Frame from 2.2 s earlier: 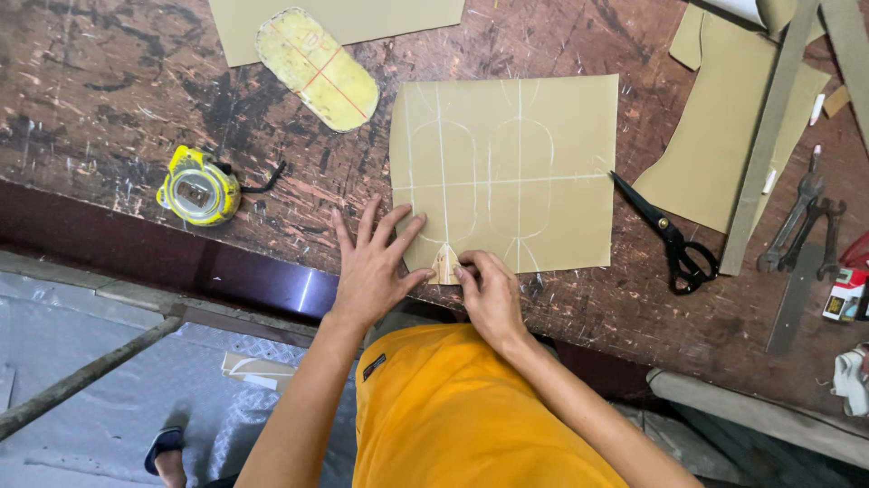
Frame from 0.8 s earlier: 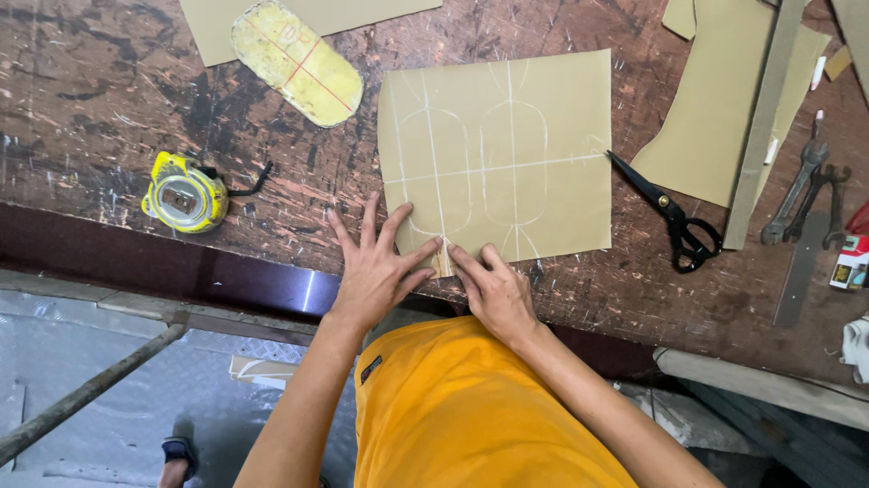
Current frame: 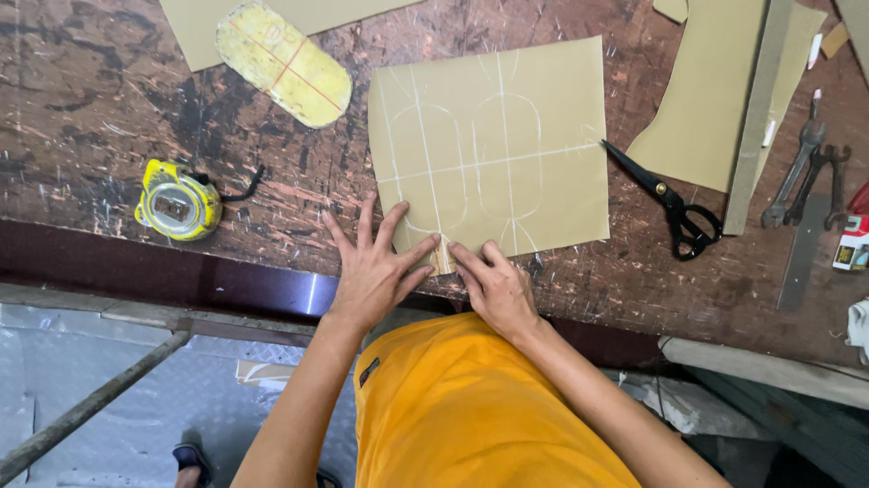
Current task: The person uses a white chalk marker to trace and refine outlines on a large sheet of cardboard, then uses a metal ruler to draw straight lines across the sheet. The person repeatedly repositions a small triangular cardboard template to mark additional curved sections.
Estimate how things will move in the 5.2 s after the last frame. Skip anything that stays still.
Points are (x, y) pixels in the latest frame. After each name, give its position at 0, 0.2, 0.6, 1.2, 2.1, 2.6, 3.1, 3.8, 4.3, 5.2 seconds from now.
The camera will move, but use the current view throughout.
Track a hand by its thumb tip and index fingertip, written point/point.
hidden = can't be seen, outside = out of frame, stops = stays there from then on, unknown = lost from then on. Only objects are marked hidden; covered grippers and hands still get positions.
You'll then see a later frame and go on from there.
white chalk piece: hidden hidden hidden (514, 247) (443, 233) (447, 233) (451, 233) (493, 257) (467, 244) (465, 243)
left hand: (431, 270)/(436, 240) (433, 271)/(436, 240) (430, 282)/(441, 249) (434, 285)/(443, 252) (435, 281)/(447, 247) (438, 283)/(449, 249) (436, 281)/(448, 246) (439, 281)/(449, 249) stops
right hand: (462, 272)/(450, 246) (462, 268)/(451, 246) (464, 267)/(452, 245) (516, 252)/(505, 245) (454, 235)/(449, 231) (482, 268)/(477, 268) (465, 237)/(458, 225) (505, 262)/(500, 258) (464, 264)/(456, 245) (465, 263)/(457, 248)

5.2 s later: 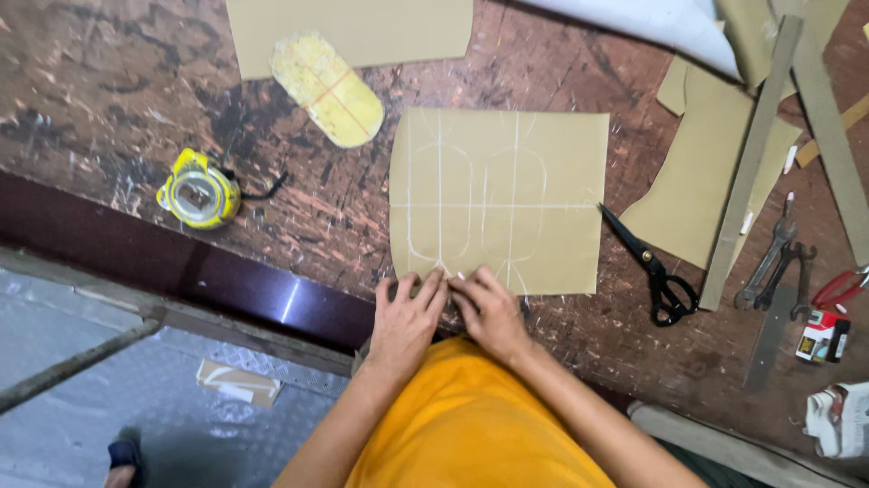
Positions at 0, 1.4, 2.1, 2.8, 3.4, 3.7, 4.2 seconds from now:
white chalk piece: (460, 277) (434, 268) (427, 288) (433, 273) (450, 248) (440, 262) (423, 290)
left hand: (433, 312)/(441, 278) (482, 291)/(461, 279) (492, 292)/(463, 274) (487, 292)/(458, 272) (493, 293)/(458, 275) (496, 293)/(463, 277) (501, 288)/(467, 272)
right hand: (457, 296)/(451, 280) (442, 264)/(434, 260) (437, 285)/(427, 282) (437, 265)/(429, 264) (459, 243)/(453, 238) (448, 257)/(443, 254) (430, 280)/(424, 280)

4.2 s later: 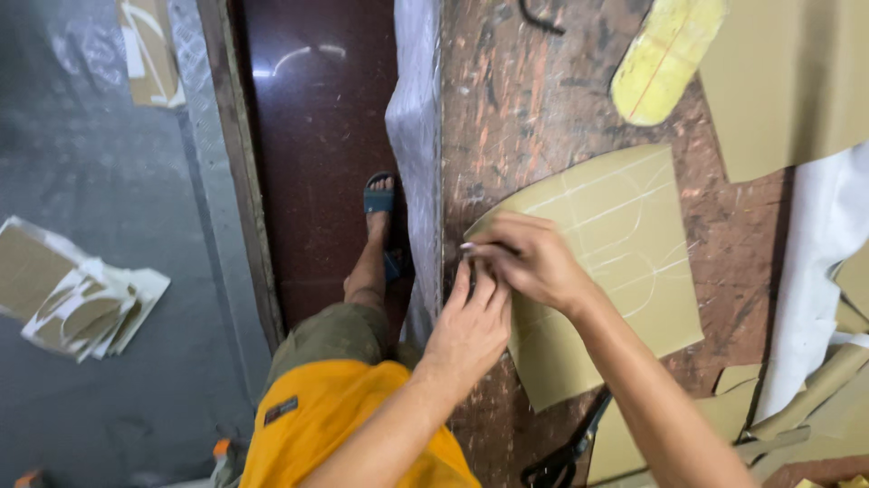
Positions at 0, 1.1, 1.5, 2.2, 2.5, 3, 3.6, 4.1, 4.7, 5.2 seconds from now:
tan sheet with chalk outlines: (597, 268) (597, 268) (597, 268) (597, 268) (585, 271) (582, 279) (612, 276) (644, 300) (579, 244) (589, 228)
small triangular cardboard template: hidden (526, 252) (544, 181) hidden hidden hidden hidden outside stops
white chalk piece: (467, 247) (552, 354) (555, 396) hidden hidden hidden hidden hidden hidden hidden
black scissors: (570, 450) (570, 450) (570, 450) (570, 450) (570, 450) (570, 450) (570, 450) (570, 450) (581, 429) (586, 458)
left hand: (497, 323)/(495, 280) (465, 270)/(485, 238) (485, 137)/(492, 123) (575, 119)/(607, 107) (563, 158)/(613, 141) (601, 137)/(635, 133) (695, 175)/(725, 181) (679, 301)/(712, 317) (505, 232)/(604, 176) (495, 283)/(544, 239)
right hand: (483, 249)/(478, 242) (562, 365)/(558, 347) (581, 394)/(564, 396) (537, 390)/(536, 379) (514, 368)/(523, 381) (521, 358)/(528, 369) (491, 349)/(504, 333) (478, 367)/(475, 351) (554, 387)/(569, 390) (542, 360)/(570, 354)

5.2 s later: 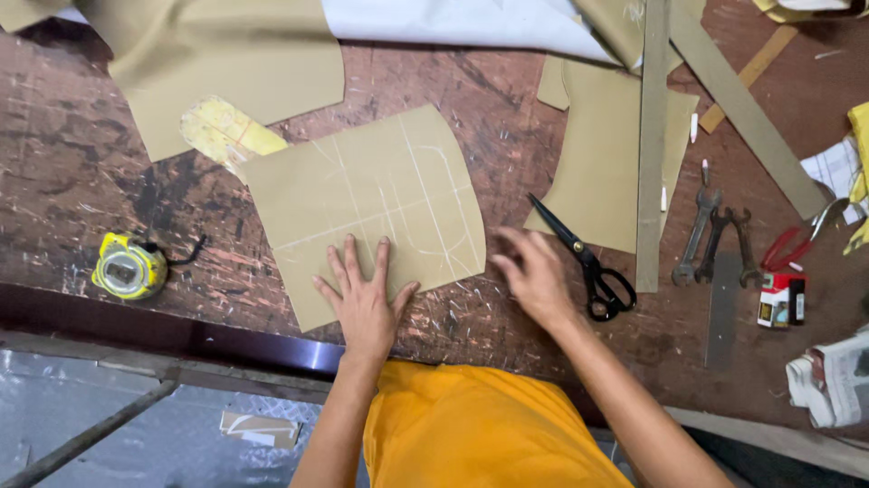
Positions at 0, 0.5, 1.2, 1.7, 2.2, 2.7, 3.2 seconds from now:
tan sheet with chalk outlines: (367, 217) (376, 211) (407, 211) (398, 209) stops
white chalk piece: hidden hidden hidden hidden (537, 308) (487, 271) (478, 266)
left hand: (415, 286)/(383, 241) (395, 276)/(349, 234) (310, 229)/(298, 203) (263, 167)/(214, 150) (288, 202)/(269, 183) (452, 290)/(466, 240) (448, 290)/(476, 241)
right hand: (498, 259)/(503, 231) (485, 259)/(493, 234) (512, 249)/(524, 239) (541, 280)/(551, 270) (532, 312)/(522, 296) (486, 275)/(481, 265) (475, 265)/(477, 258)

